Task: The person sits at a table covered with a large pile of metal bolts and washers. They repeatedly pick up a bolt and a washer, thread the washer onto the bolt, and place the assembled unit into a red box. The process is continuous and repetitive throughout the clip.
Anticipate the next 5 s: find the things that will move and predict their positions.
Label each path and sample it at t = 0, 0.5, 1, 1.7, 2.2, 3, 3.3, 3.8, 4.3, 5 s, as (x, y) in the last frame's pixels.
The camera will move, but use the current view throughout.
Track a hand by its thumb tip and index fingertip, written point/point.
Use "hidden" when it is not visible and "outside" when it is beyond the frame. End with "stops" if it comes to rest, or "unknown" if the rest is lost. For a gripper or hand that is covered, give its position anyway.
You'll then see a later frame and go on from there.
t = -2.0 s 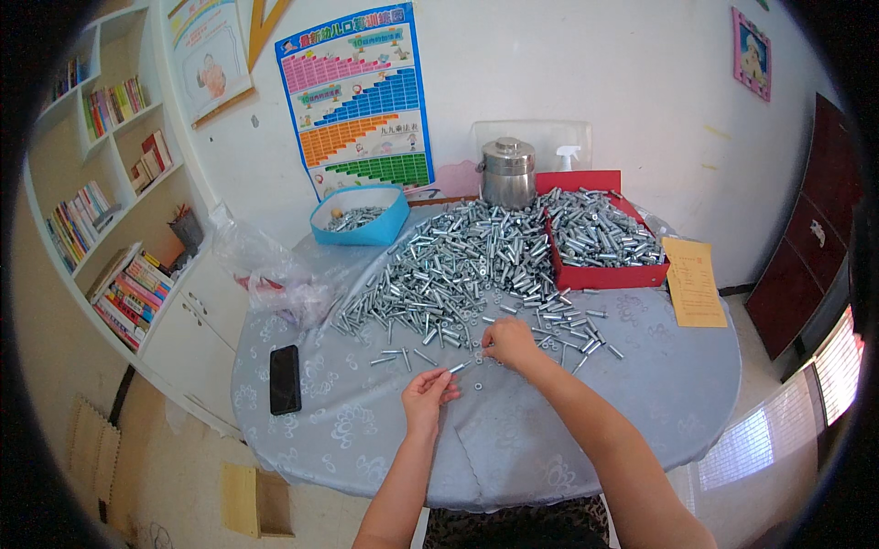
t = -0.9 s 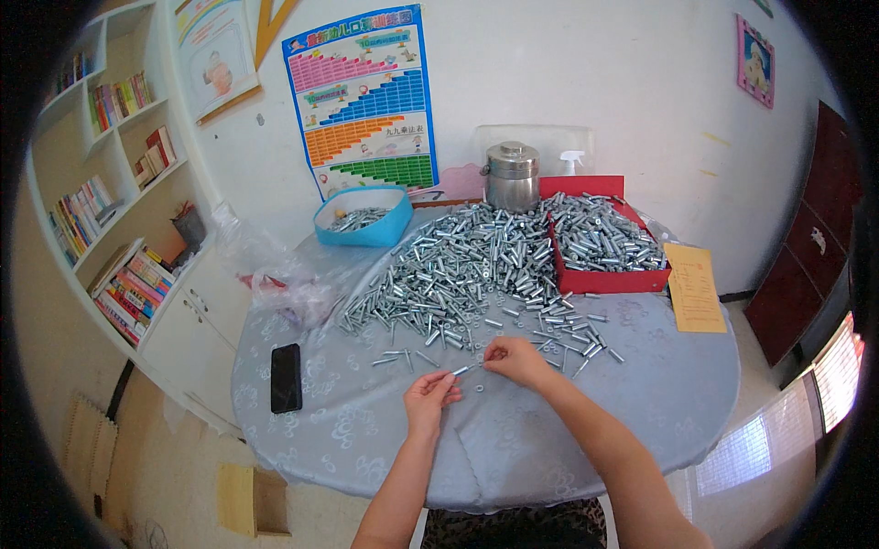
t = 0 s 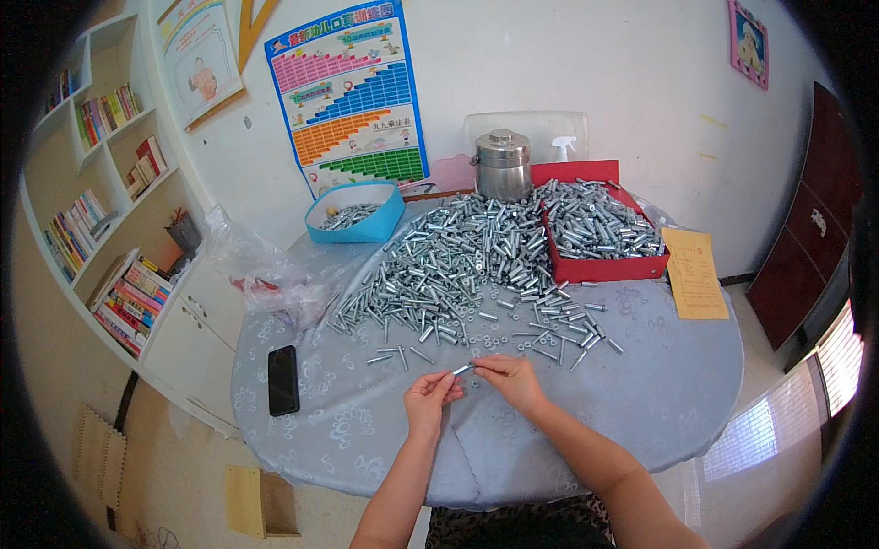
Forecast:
silver bolt with sleeve: (461, 369) (454, 369) (459, 370) (465, 374) (468, 376) (468, 372) (495, 328) (601, 214) hidden hidden
silver bolt with sleeve: hidden hidden hidden hidden hidden hidden (504, 304) (504, 304) (504, 304) (488, 318)
right hand: (481, 373)/(476, 361) (481, 382)/(479, 370) (482, 371)/(480, 357) (483, 377)/(480, 364) (488, 361)/(489, 377) (484, 365)/(475, 368) (511, 332)/(508, 324) (599, 229)/(601, 222) (562, 287)/(560, 282) (494, 319)/(498, 313)

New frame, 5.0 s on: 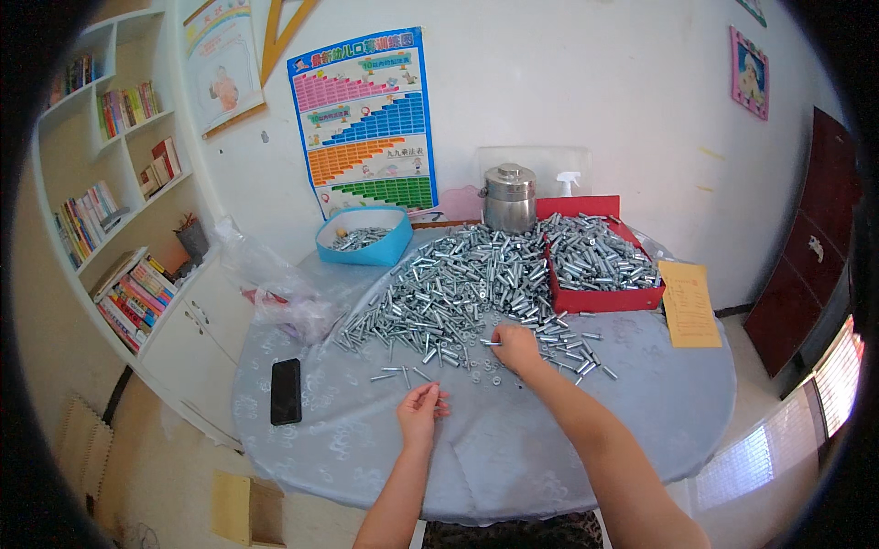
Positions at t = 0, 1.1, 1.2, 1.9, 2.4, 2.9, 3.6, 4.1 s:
silver bolt with sleeve: (489, 343) (471, 395) (471, 395) (484, 398) (469, 394) (446, 389) (447, 390) (451, 396)
small metal washer: hidden hidden hidden hidden hidden (474, 374) (484, 384) (486, 388)
left hand: (435, 389)/(437, 385) (457, 401)/(458, 395) (457, 401)/(458, 395) (477, 414)/(474, 406) (468, 406)/(464, 392) (453, 395)/(446, 381) (452, 394)/(444, 385) (452, 396)/(444, 391)
right hand: (495, 345)/(499, 339) (485, 388)/(489, 373) (485, 387)/(490, 372) (486, 389)/(481, 378) (483, 391)/(479, 384) (479, 376)/(479, 369) (488, 389)/(489, 382) (491, 392)/(490, 386)

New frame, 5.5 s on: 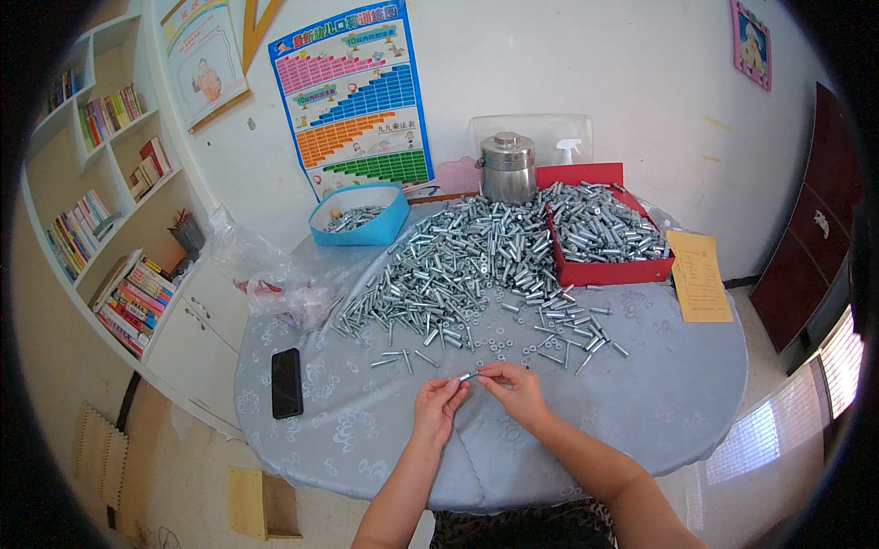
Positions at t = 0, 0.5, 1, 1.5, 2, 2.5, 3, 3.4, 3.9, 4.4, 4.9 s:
silver bolt with sleeve: (466, 377) (470, 381) (464, 371) (468, 373) (473, 378) (470, 374) (475, 375) (505, 326) (625, 221) hidden hidden
small metal nut: hidden hidden (500, 359) (502, 361) (487, 373) (480, 367) (484, 370) hidden hidden hidden hidden
right hand: (484, 380)/(485, 372) (485, 383)/(482, 374) (520, 347)/(518, 339) (504, 365)/(507, 355) (494, 376)/(492, 369) (499, 367)/(492, 377) (500, 365)/(491, 370) (522, 329)/(519, 324) (620, 227)/(624, 220) (591, 277)/(590, 272) (559, 326)/(563, 320)

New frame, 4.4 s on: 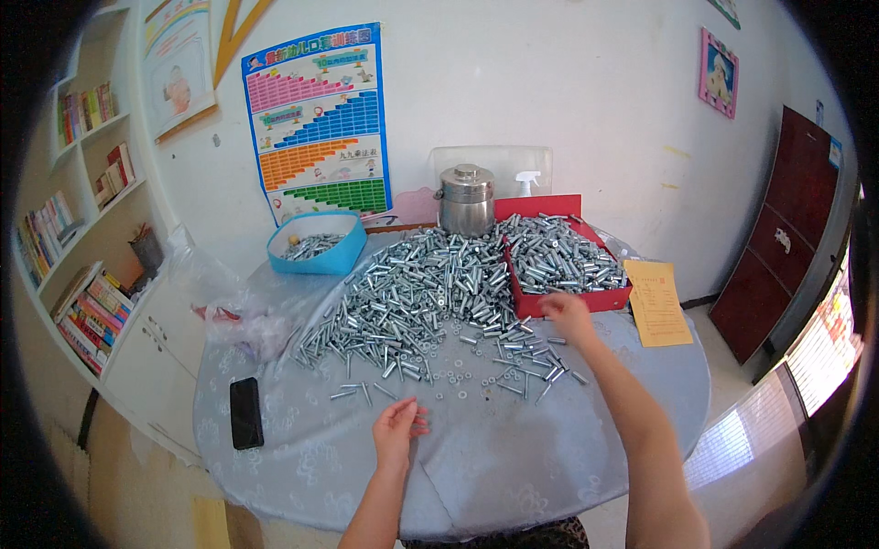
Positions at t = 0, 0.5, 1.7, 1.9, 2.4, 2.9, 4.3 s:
silver bolt with sleeve: hidden (506, 348) (437, 413) (439, 417) (441, 426) (433, 415) (424, 411)
left hand: (414, 407)/(415, 400) (412, 408)/(413, 401) (434, 421)/(432, 409) (439, 424)/(436, 413) (438, 424)/(438, 414) (418, 415)/(419, 410) (432, 416)/(420, 401)
right hand: (548, 308)/(547, 303) (517, 356)/(521, 350) (447, 418)/(444, 413) (456, 409)/(455, 396) (459, 406)/(464, 384) (455, 410)/(464, 392) (457, 394)/(454, 384)

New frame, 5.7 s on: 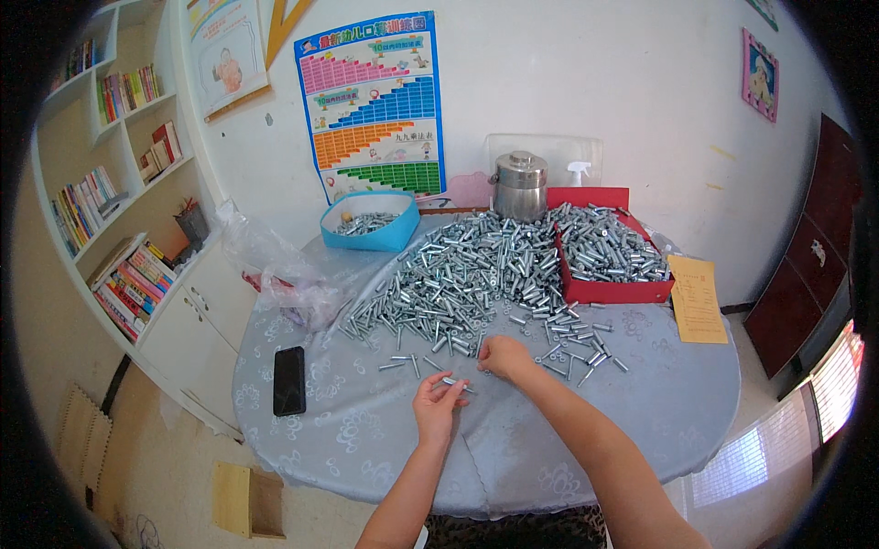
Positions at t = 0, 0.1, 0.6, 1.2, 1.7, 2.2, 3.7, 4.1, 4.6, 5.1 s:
silver bolt with sleeve: (453, 383) (454, 383) (452, 384) (452, 384) (453, 385) (454, 385) (476, 387) (469, 378) (473, 381) (481, 389)
right hand: (482, 368)/(484, 360) (481, 367)/(484, 358) (480, 368)/(483, 358) (482, 369)/(486, 359) (481, 370)/(486, 360) (481, 369)/(483, 361) (490, 391)/(489, 381) (498, 377)/(496, 366) (497, 384)/(498, 374) (497, 384)/(495, 383)

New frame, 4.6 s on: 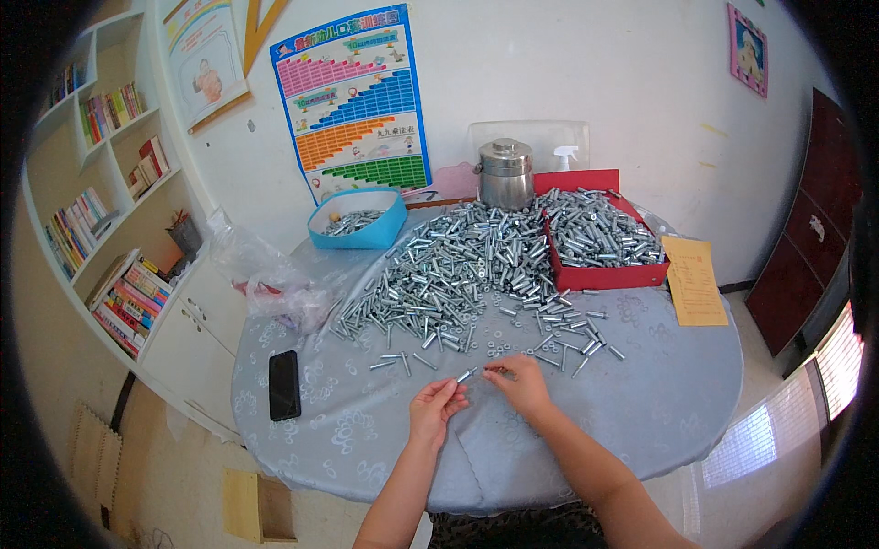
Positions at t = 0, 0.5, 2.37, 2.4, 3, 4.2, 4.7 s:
silver bolt with sleeve: (464, 376) (473, 384) (580, 262) (588, 255) (602, 240) hidden hidden
thin silver bolt: hidden hidden hidden hidden (569, 346) (541, 349) (550, 346)
left hand: (451, 385)/(454, 381) (458, 388)/(461, 386) (454, 383)/(452, 371) (453, 383)/(451, 370) (450, 378)/(451, 370) (495, 322)/(502, 310) (502, 318)/(504, 310)
right hand: (489, 378)/(490, 368) (489, 378)/(487, 377) (581, 272)/(588, 267) (586, 264)/(594, 260) (607, 245)/(605, 239) (553, 353)/(556, 347) (552, 351)/(552, 343)

